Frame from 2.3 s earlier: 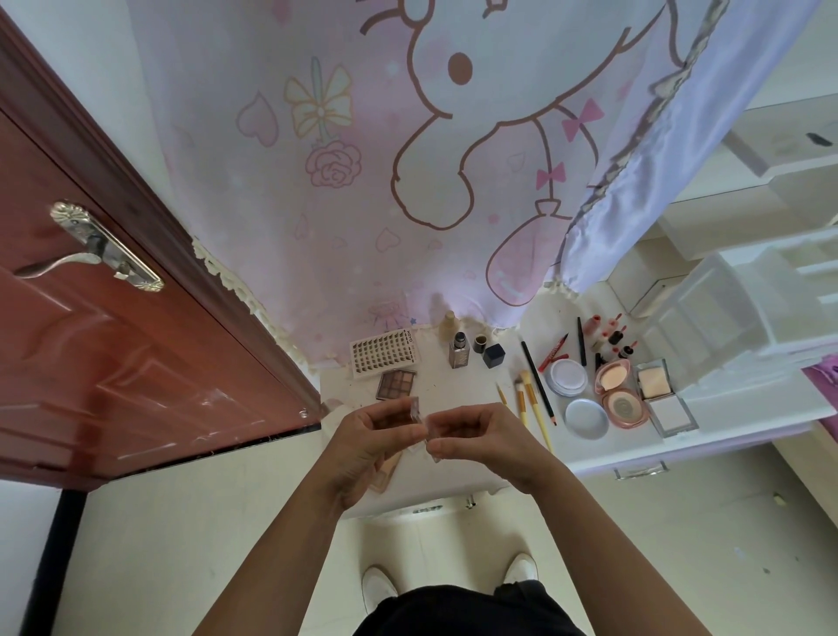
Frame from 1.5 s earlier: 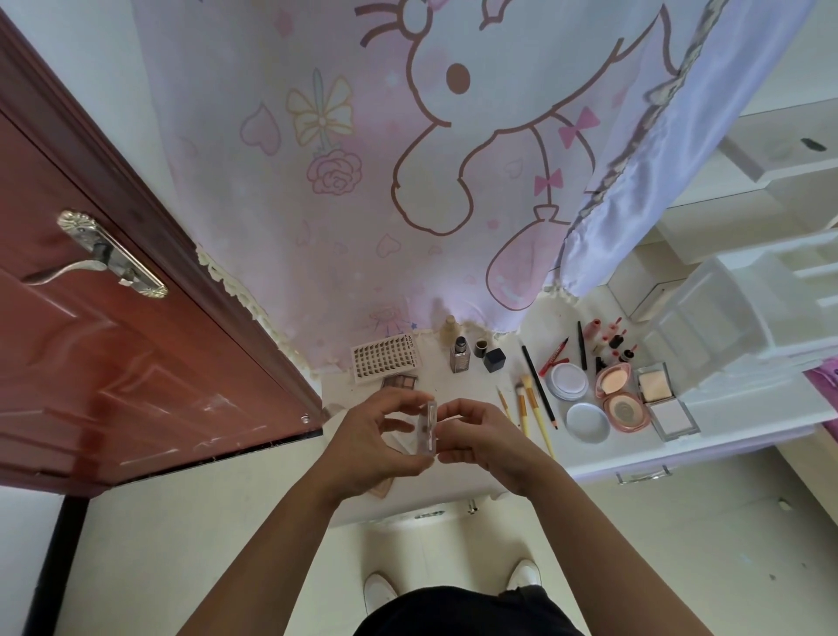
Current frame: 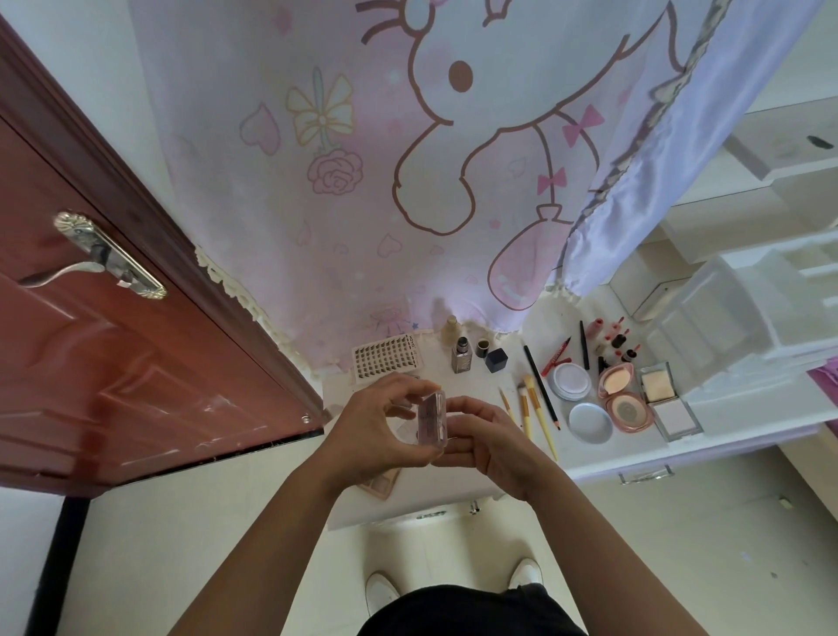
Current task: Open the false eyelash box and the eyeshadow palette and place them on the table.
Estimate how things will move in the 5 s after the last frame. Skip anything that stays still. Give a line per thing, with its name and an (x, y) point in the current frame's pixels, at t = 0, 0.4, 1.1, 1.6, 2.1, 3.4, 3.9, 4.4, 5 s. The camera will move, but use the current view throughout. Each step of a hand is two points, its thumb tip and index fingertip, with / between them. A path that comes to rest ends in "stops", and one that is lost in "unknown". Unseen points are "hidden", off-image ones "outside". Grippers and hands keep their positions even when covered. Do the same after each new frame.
small red four-pan eyeshadow palette: (431, 421) (433, 427) (444, 426) (472, 441) (485, 408) stops
white pastel eyeshadow palette: hidden hidden hidden (414, 428) (414, 428) (449, 427) (420, 398) (420, 412) (438, 388)
left hand: (440, 448)/(441, 386) (440, 451)/(446, 395) (427, 417)/(431, 416) (461, 454)/(463, 452) (469, 421)/(480, 424) (409, 426)/(405, 435) (417, 393)/(416, 380) (415, 401)/(421, 389) (413, 385)/(430, 408)
right hand: (439, 422)/(426, 414) (439, 433)/(430, 411) (479, 377)/(461, 387) (502, 439)/(500, 425) (506, 427)/(500, 408) (444, 428)/(445, 416) (418, 412)/(416, 387) (425, 427)/(420, 393) (457, 369)/(453, 398)

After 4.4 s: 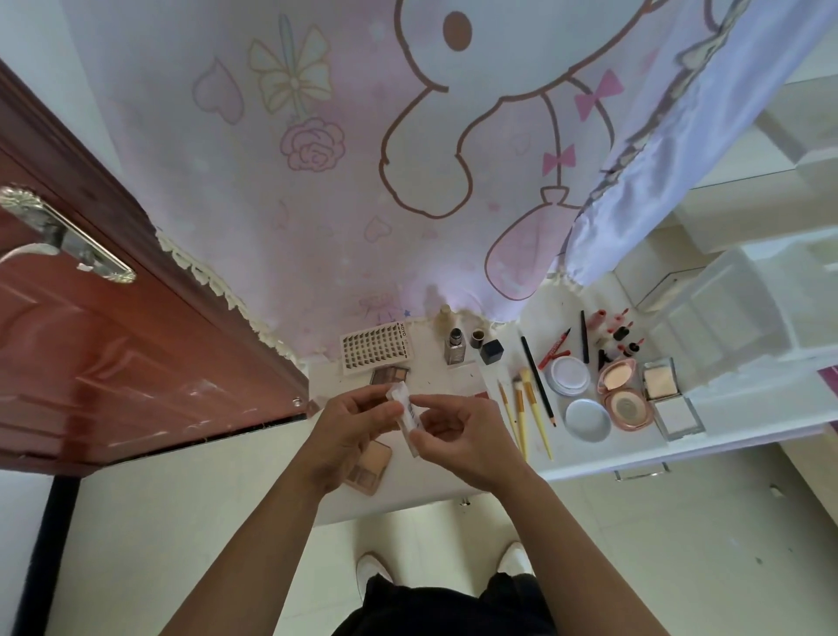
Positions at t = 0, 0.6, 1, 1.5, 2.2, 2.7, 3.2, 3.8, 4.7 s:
white pastel eyeshadow palette: (406, 417) (426, 391) (448, 386) (440, 433) (441, 419) stops
dark nine-pan brown eyeshadow palette: (389, 376) (389, 376) (389, 376) (389, 376) (389, 376) (391, 387) (407, 413) (402, 395) (411, 401)
left hand: (400, 407)/(408, 389) (398, 388)/(418, 410) (379, 387)/(399, 397) (404, 392)/(405, 388) (404, 374)/(397, 369) (406, 402)/(368, 380) (410, 443)/(394, 393) (382, 377)/(399, 392) (391, 405)/(394, 393)
right hand: (410, 435)/(407, 396) (447, 373)/(442, 401) (470, 372)/(459, 396) (451, 448)/(447, 455) (456, 426)/(451, 454) (460, 426)/(453, 449) (446, 407)/(437, 409) (424, 411)/(421, 393) (427, 397)/(404, 412)

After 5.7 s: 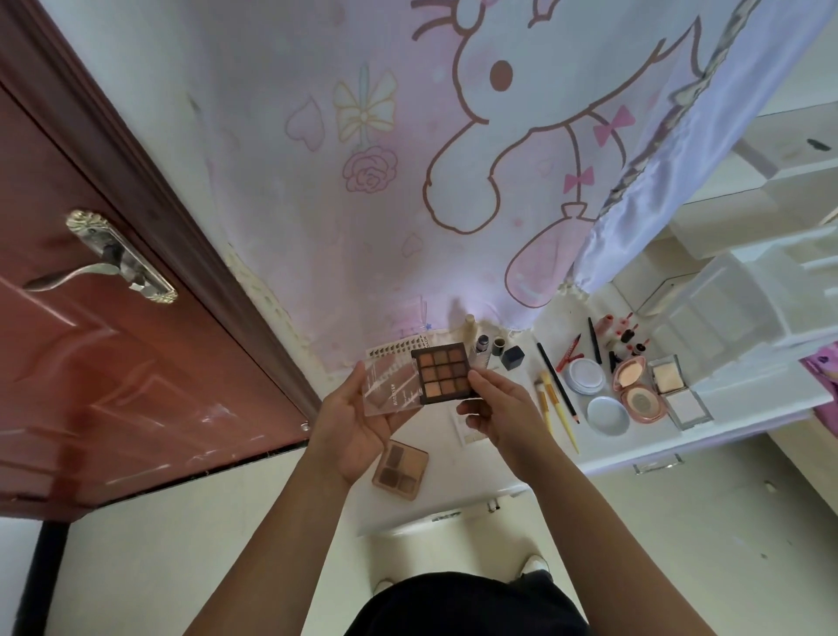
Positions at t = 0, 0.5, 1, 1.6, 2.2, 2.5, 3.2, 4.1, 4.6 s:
dark nine-pan brown eyeshadow palette: (444, 372) (434, 416) (433, 437) stops
beige four-pan contour palette: (401, 469) (401, 469) (401, 469) (401, 469) (400, 472) (401, 477) (398, 415) (389, 373) (382, 377)
left hand: (365, 364)/(397, 359) (385, 414)/(384, 401) (404, 397)/(410, 387) (400, 396)/(400, 388) (373, 479)/(375, 475) (382, 477)/(389, 476) (385, 420)/(396, 392) (363, 356)/(382, 385) (370, 346)/(389, 363)
right hand: (470, 377)/(453, 372) (452, 428)/(441, 426) (442, 452)/(450, 446) (449, 457)/(461, 453) (425, 487)/(423, 466) (401, 507)/(419, 461) (391, 453)/(410, 408) (413, 390)/(401, 381) (391, 399)/(387, 375)

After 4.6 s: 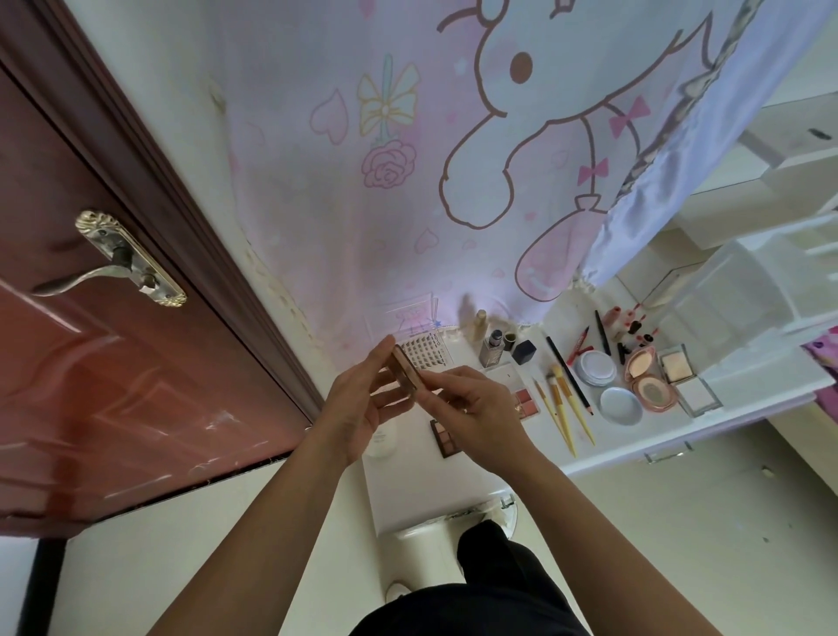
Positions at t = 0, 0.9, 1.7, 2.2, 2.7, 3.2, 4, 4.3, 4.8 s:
beige four-pan contour palette: (407, 372) (409, 398) (436, 459) (443, 466) (427, 441) (403, 442) (423, 434) stops
white cosmetic bottle: (381, 442) (381, 442) (381, 442) (381, 442) (364, 431) (371, 446) (391, 399) (428, 412) (513, 430)
rounded metallic-edged bottle cap: (375, 408) (375, 408) (375, 408) (375, 408) (360, 411) (349, 421) (422, 386) (464, 409) (567, 423)
left hand: (397, 341)/(415, 358) (403, 370)/(420, 371) (415, 456)/(426, 447) (405, 459)/(385, 455) (384, 426)/(361, 432) (368, 430)/(354, 438) (401, 408)/(383, 378) (410, 384)/(427, 391) (490, 390)/(507, 405)
right hand: (420, 393)/(415, 370) (464, 371)/(450, 380) (460, 449)/(450, 453) (468, 465)/(456, 460) (448, 436)/(439, 429) (417, 454)/(416, 441) (447, 366)/(435, 365) (458, 404)/(459, 429) (551, 407)/(552, 414)

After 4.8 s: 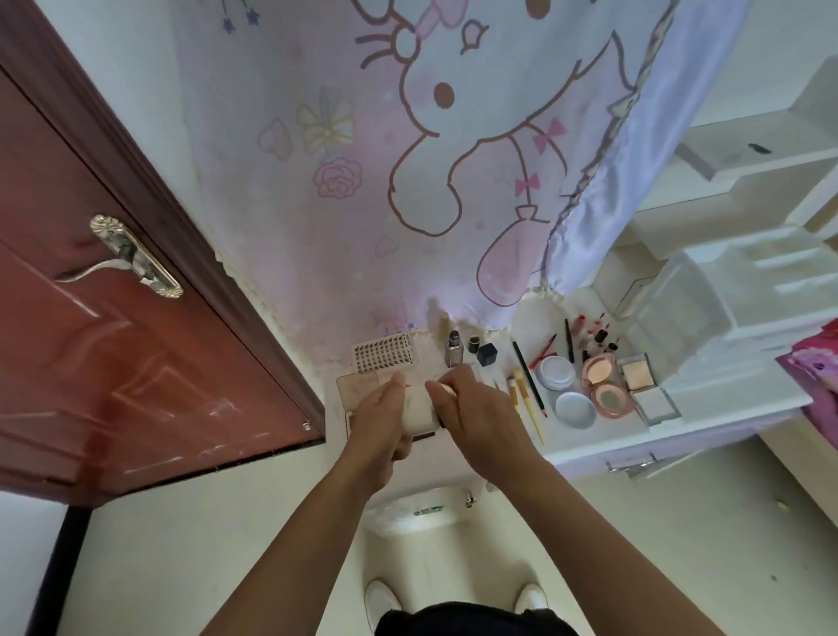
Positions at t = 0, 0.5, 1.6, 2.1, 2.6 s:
white cosmetic bottle: (416, 408) (426, 395) (416, 374) (378, 365) (384, 459)
rounded metallic-edged bottle cap: (444, 397) (458, 384) (452, 367) (485, 354) (455, 436)
left hand: (401, 372)/(420, 388) (393, 362)/(418, 379) (389, 339)/(405, 362) (382, 366)/(385, 363) (396, 473)/(387, 458)
right hand: (431, 383)/(444, 394) (456, 383)/(464, 376) (443, 362)/(435, 356) (491, 355)/(477, 355) (459, 442)/(458, 432)

